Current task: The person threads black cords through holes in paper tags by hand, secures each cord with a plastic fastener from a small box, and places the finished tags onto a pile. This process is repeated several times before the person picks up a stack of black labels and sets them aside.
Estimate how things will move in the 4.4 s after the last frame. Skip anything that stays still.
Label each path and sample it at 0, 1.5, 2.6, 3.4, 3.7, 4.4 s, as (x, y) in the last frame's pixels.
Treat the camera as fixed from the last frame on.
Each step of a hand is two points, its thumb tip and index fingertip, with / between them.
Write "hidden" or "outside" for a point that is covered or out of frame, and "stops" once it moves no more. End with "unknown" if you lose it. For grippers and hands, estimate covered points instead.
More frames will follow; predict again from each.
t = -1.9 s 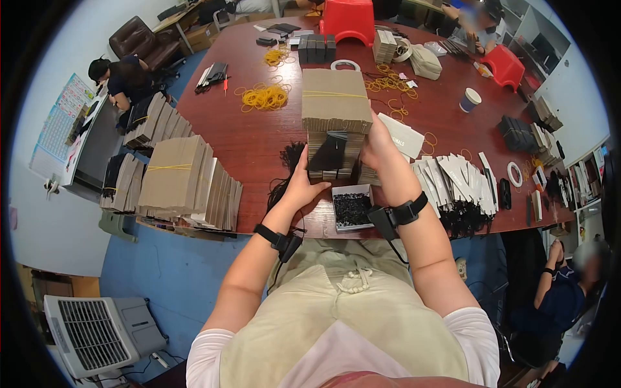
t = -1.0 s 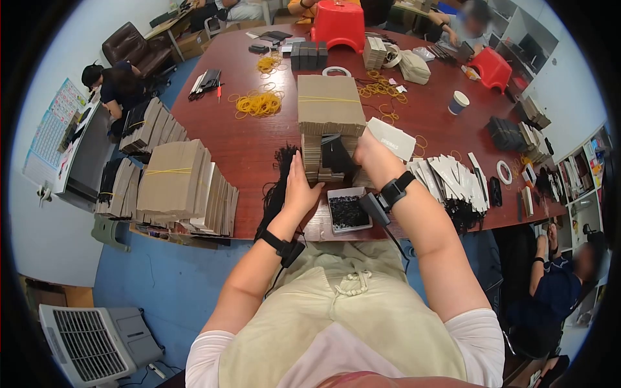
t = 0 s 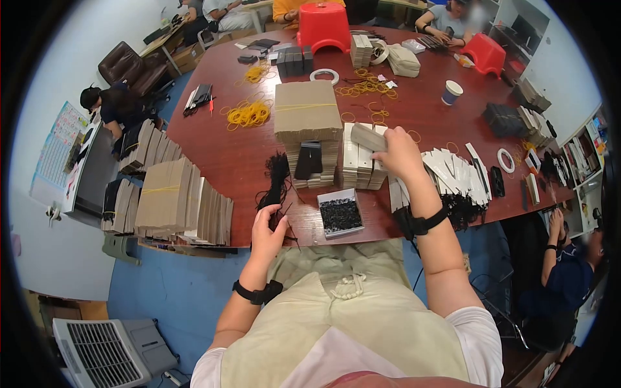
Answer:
small stack of grey paper tags: (370, 138) (365, 155) stops
single black cord: (283, 215) (303, 210) (321, 197) (315, 194) (312, 207) (323, 201)
left hand: (285, 219)/(278, 206) (305, 215)/(302, 213) (302, 207)/(312, 198) (316, 204)/(317, 194) (310, 207)/(312, 207) (319, 206)/(320, 205)
right hand: (376, 157)/(387, 141) (323, 204)/(317, 198) (332, 193)/(325, 191) (319, 194)/(313, 192) (337, 216)/(337, 211) (337, 193)/(337, 193)

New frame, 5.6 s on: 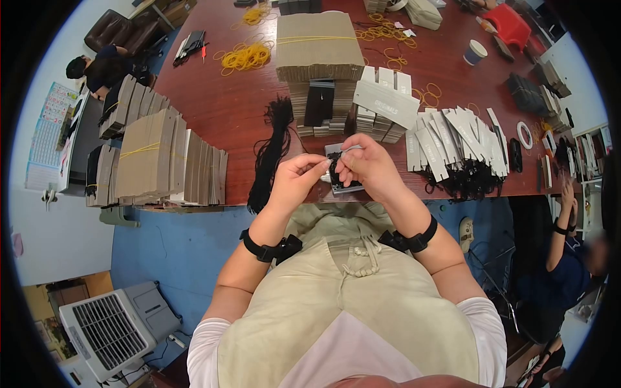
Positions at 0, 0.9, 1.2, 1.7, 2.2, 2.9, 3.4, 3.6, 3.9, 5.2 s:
single black cord: (338, 155) (328, 170) (326, 171) (331, 159) (326, 160) (326, 160) (328, 162) (328, 160) (324, 160) (313, 164)
small black plastic fastener: (341, 153) (335, 167) (326, 173) (330, 164) (326, 158) (324, 164) (327, 164) (327, 163) hidden hidden
left hand: (326, 165)/(329, 163) (317, 176)/(316, 174) (328, 166)/(331, 159) (324, 166)/(326, 161) (322, 162)/(320, 159) (317, 171)/(320, 164) (319, 164)/(322, 163) (319, 161)/(325, 165) (316, 161)/(319, 166) (307, 162)/(313, 173)
right hand: (344, 154)/(343, 148) (345, 171)/(342, 167) (326, 173)/(328, 168) (331, 166)/(333, 161) (332, 156)/(334, 155) (330, 163)/(335, 160) (334, 171)/(340, 166) (334, 169)/(340, 164) (348, 147)/(347, 146) (346, 168)/(346, 167)

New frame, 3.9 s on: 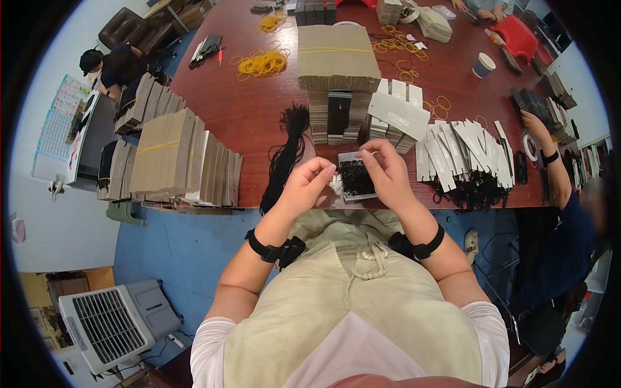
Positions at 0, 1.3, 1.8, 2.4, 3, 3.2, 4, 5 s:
single black cord: (339, 167) (328, 170) (337, 182) (346, 167) (324, 165) (326, 164) (333, 118) (328, 131)
single grey paper tag: hidden hidden hidden (402, 115) (406, 107) (360, 119) (338, 111) (351, 114)
left hand: (331, 168)/(333, 173) (322, 168)/(327, 180) (335, 186)/(330, 200) (344, 171)/(348, 182) (320, 167)/(322, 181) (323, 162)/(324, 176) (326, 125)/(328, 142) (323, 140)/(327, 155)
right hand: (362, 156)/(361, 155) (360, 175)/(359, 174) (349, 184)/(349, 183) (357, 165)/(358, 154) (416, 124)/(429, 109) (366, 137)/(380, 119) (332, 124)/(359, 97) (354, 123)/(364, 120)

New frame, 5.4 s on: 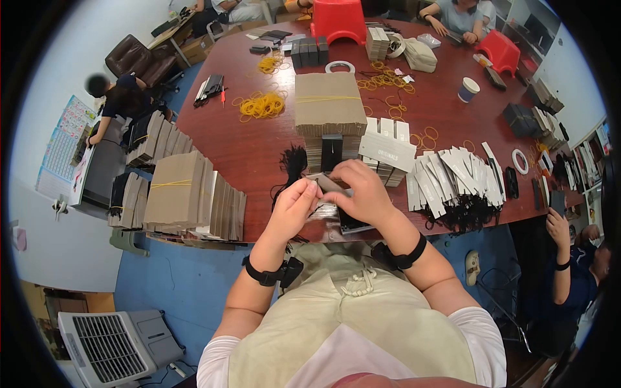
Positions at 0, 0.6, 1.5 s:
single black cord: (316, 190) (325, 177) (319, 194)
single grey paper tag: (328, 184) (319, 190) (309, 211)
left hand: (313, 184)/(319, 197) (310, 193)/(320, 196) (308, 198)/(310, 191)
right hand: (333, 191)/(335, 177) (334, 160)/(330, 167) (331, 193)/(320, 178)

